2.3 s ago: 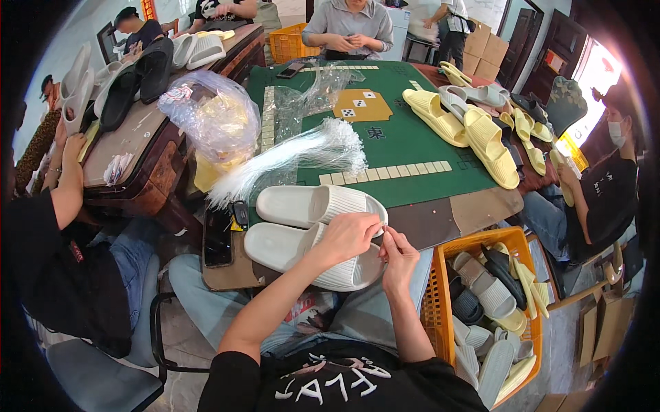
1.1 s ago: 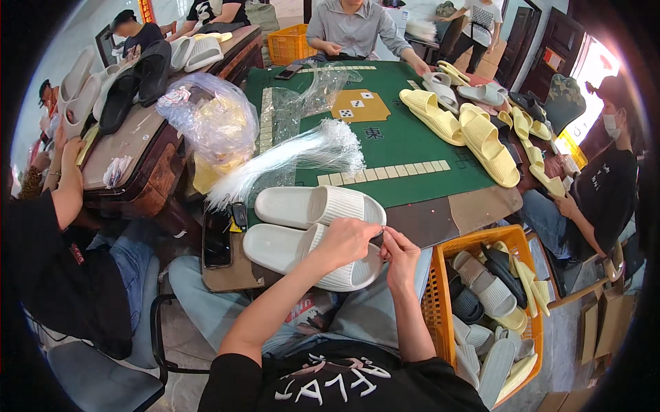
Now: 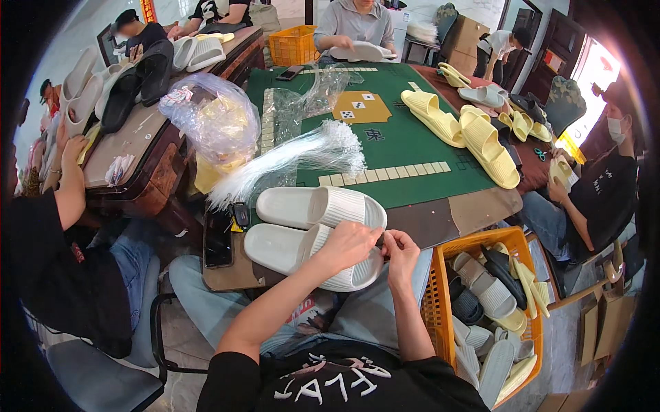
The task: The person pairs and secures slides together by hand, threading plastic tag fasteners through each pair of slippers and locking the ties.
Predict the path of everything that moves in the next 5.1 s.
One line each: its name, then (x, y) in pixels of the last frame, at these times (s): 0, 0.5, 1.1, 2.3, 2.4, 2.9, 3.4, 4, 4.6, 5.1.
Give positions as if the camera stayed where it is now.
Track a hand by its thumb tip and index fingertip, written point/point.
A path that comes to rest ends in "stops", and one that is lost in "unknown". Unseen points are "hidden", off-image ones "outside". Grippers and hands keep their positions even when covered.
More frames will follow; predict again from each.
white slide: (321, 208) (322, 208) (318, 209) (312, 209) (311, 209) (306, 211) (303, 212) (308, 210) (197, 5) (120, 94)
white slide: (307, 254) (315, 258) (317, 255) (314, 257) (314, 257) (311, 258) (309, 259) (316, 258) (198, 40) (169, 61)
left hand: (366, 242)/(377, 231) (309, 222)/(323, 201) (323, 228)/(322, 218) (320, 231)/(324, 219) (320, 231)/(324, 219) (321, 230)/(324, 218) (323, 229)/(325, 220) (323, 230)/(322, 221) (178, 23)/(172, 22) (172, 93)/(166, 96)
right hand: (388, 233)/(384, 234) (418, 230)/(407, 230) (436, 249)/(427, 255) (435, 248)/(426, 249) (435, 248)/(426, 249) (433, 246)/(424, 251) (433, 245)/(424, 252) (429, 248)/(420, 256) (427, 249)/(418, 258) (421, 252)/(413, 257)

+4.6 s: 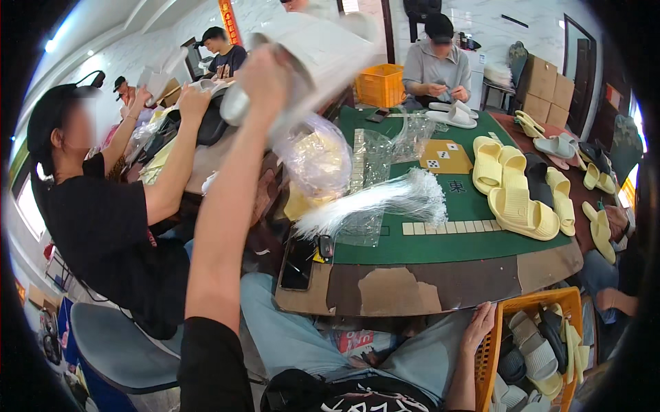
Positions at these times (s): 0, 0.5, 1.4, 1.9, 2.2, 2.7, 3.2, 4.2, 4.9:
white slide: (304, 46) (222, 114) (164, 90) stops
white slide: (309, 82) (270, 93) (170, 108) stops
yellow slide: (513, 206) (513, 206) (513, 206) (421, 225) (363, 222) (391, 232) (387, 241) stops
yellow slide: (531, 220) (531, 220) (527, 222) (477, 250) (459, 272) (404, 277) (388, 282) stops
thin plastic tag fastener: hidden hidden hidden hidden hidden hidden (448, 226) (516, 261) (411, 269)
left hand: (281, 57)/(274, 55) (270, 121)/(263, 122) (374, 270)/(380, 265) (429, 244)/(435, 241) (364, 216)/(366, 213) (385, 221)/(398, 212) (381, 213)/(379, 202) (380, 212)/(382, 191) (396, 271)/(399, 272)
right hand: (489, 304)/(478, 311) (482, 305)/(474, 310) (558, 225)/(547, 232) (503, 272)/(506, 268) (485, 302)/(491, 295) (441, 284)/(436, 287) (450, 226)/(450, 233) (535, 266)/(530, 266) (426, 266)/(426, 265)

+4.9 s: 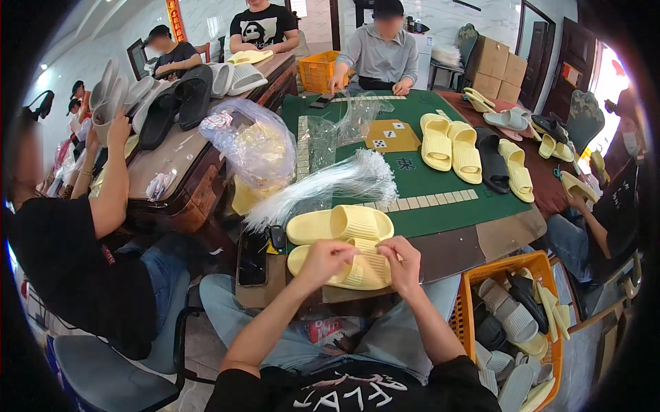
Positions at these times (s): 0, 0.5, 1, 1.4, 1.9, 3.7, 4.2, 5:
thin plastic tag fastener: (367, 250) (378, 222) (377, 228) (357, 240) (363, 259) (395, 252) (396, 254) (397, 259)
left hand: (352, 253)/(356, 254) (347, 225)/(347, 223) (352, 223)/(354, 220) (294, 240)/(293, 241) (323, 253)/(326, 260) (393, 251)/(385, 251) (393, 253)/(386, 253) (395, 258)/(392, 256)
right hand: (382, 245)/(381, 244) (383, 232)/(381, 221) (384, 233)/(381, 229) (427, 235)/(422, 241) (399, 263)/(398, 264) (397, 262)/(394, 259) stops

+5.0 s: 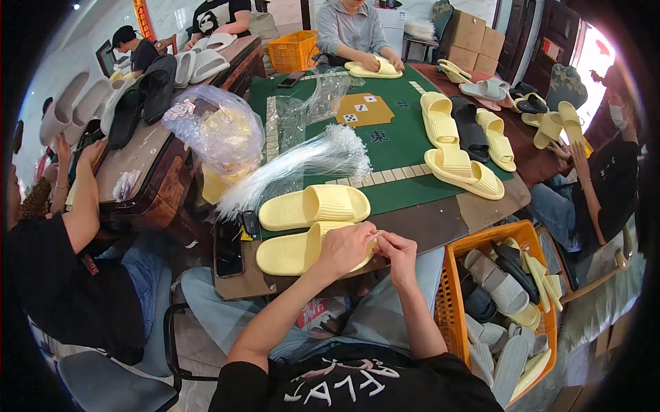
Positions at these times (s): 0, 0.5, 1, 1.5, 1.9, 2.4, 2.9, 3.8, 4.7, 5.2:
yellow slide: (315, 207) (315, 207) (315, 207) (315, 207) (315, 207) (315, 207) (315, 207) (327, 208) (115, 102) (115, 115)
yellow slide: (312, 251) (312, 251) (312, 251) (312, 251) (312, 251) (312, 251) (312, 251) (322, 252) (156, 104) (157, 98)
left hand: (373, 235)/(370, 232) (372, 242)/(374, 235) (371, 245)/(373, 240) (374, 247)/(373, 243) (376, 246)/(374, 241) (375, 246)/(371, 242) (376, 244)/(372, 242) (330, 224)/(332, 216) (163, 113)/(151, 111) (150, 131)/(150, 130)
right hand: (380, 238)/(375, 232) (381, 238)/(380, 236) (380, 238)/(378, 240) (382, 237)/(379, 238) (387, 234)/(385, 238) (387, 232)/(385, 237) (385, 234)/(384, 237) (416, 227)/(408, 229) (412, 227)/(406, 230) (410, 228)/(406, 232)

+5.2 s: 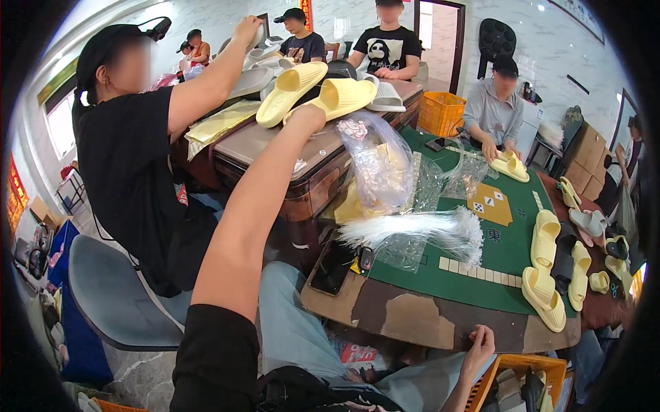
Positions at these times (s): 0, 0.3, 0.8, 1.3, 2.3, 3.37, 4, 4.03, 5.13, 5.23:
yellow slide: (290, 93) (290, 88) (315, 88) stops
yellow slide: (332, 102) (332, 107) (245, 68) stops
yellow slide: (538, 288) (538, 288) (538, 288) (538, 288) (450, 321) (412, 314) stops
yellow slide: (548, 308) (548, 308) (548, 308) (548, 308) (504, 292) (433, 286) stops
thin plastic tag fastener: hidden hidden hidden hidden hidden (473, 265) (544, 344) (544, 344) (463, 304) (462, 306)
left hand: (312, 127)/(312, 125) (316, 122)/(320, 108) (434, 235)/(437, 229) (419, 321)/(428, 317) (436, 364)/(440, 349) (423, 244)/(422, 226) (421, 242)/(426, 225) (421, 241)/(427, 222) (437, 290)/(437, 289) (440, 290)/(439, 288)
right hand: (484, 326)/(478, 328) (483, 326)/(477, 327) (504, 323)/(494, 322) (565, 322)/(567, 330) (540, 289)/(536, 290) (477, 263)/(476, 271) (561, 334)/(556, 338) (559, 337)/(554, 341) (461, 312)/(463, 305) (462, 311)/(462, 307)

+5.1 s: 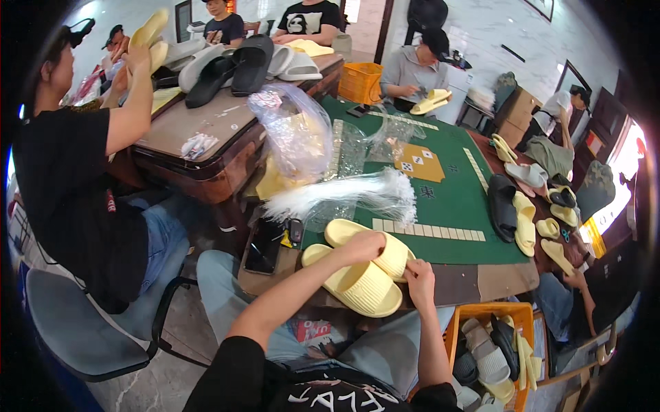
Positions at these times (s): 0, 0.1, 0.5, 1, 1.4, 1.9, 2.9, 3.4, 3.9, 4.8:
thin plastic tag fastener: (406, 263) (406, 265) (391, 256) (366, 268) (374, 277) (384, 301) (407, 283) stops
left hand: (377, 253)/(376, 251) (379, 252)/(378, 250) (346, 237)/(344, 237) (322, 234)/(319, 244) (342, 255)/(344, 260) (365, 282)/(367, 281) (408, 269)/(410, 273) (404, 283)/(402, 282) (403, 285)/(402, 284) (396, 290)/(405, 282)
right hand: (406, 270)/(406, 264) (407, 270)/(406, 266) (438, 271)/(431, 275) (412, 295)/(408, 297) (399, 300)/(397, 299) (389, 306)/(391, 301) (421, 288)/(419, 290) (414, 285)/(414, 275) (414, 287)/(414, 277) (414, 286)/(413, 281)

